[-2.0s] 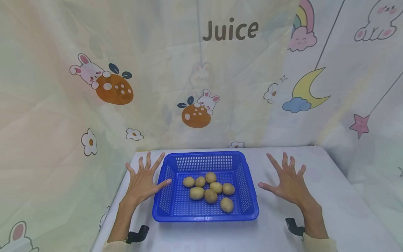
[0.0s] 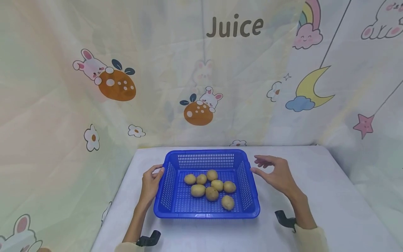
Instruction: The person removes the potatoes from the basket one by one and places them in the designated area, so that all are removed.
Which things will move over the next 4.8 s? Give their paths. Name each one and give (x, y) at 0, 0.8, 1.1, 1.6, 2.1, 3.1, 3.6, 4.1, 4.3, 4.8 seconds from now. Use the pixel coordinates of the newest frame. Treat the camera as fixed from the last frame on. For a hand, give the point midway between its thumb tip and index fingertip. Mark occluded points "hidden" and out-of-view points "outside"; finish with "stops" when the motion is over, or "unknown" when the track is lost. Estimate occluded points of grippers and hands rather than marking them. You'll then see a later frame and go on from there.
right hand: (256, 164) (242, 167) (238, 170) (235, 174) (232, 178) (232, 187) (232, 189) (234, 188) (233, 189) (228, 188)

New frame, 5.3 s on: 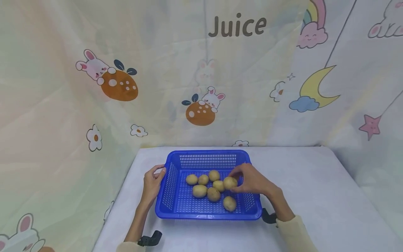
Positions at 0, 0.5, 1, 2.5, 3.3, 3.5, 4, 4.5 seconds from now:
small yellow-brown potato: (230, 183) (234, 180) (239, 177) (256, 168) (264, 167) stops
right hand: (230, 187) (235, 183) (240, 180) (257, 170) (265, 169) stops

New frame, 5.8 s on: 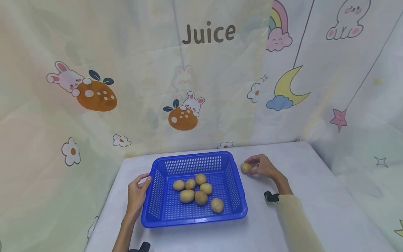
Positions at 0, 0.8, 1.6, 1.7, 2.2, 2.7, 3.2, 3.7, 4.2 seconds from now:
right hand: (248, 169) (248, 169) (248, 169) (248, 169) (249, 166) (255, 162) (256, 156) (247, 156) (236, 162)

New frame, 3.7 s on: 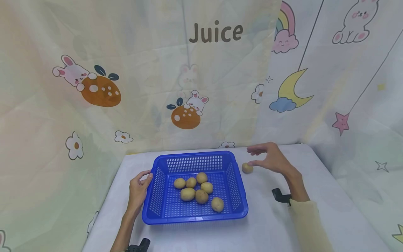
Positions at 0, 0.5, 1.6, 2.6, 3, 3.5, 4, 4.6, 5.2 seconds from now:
pale yellow potato: (217, 204) (217, 204) (217, 204) (217, 204) (217, 204) (218, 204) (215, 201) (212, 196) (220, 189)
right hand: (249, 157) (238, 162) (219, 186) (219, 203) (218, 205) (218, 206) (217, 205) (211, 199) (219, 192)

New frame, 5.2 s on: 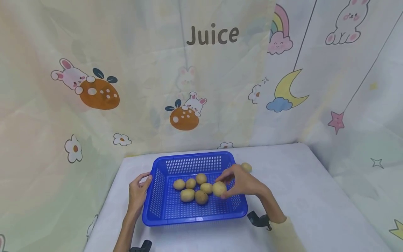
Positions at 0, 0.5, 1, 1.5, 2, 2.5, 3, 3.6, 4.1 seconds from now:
pale yellow potato: (219, 189) (224, 185) (229, 183) (237, 177) (246, 172) (253, 170) (257, 168) (260, 166) (262, 166)
right hand: (218, 192) (223, 188) (230, 186) (238, 179) (246, 173) (254, 171) (258, 169) (261, 167) (263, 167)

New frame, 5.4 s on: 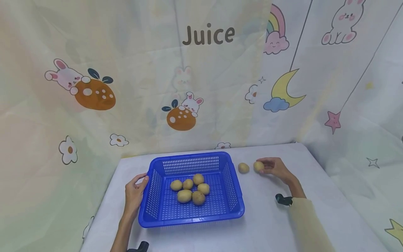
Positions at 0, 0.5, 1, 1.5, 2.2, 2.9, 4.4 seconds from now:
right hand: (261, 168) (261, 167) (261, 168) (259, 167) (259, 167) (260, 167) (267, 159)

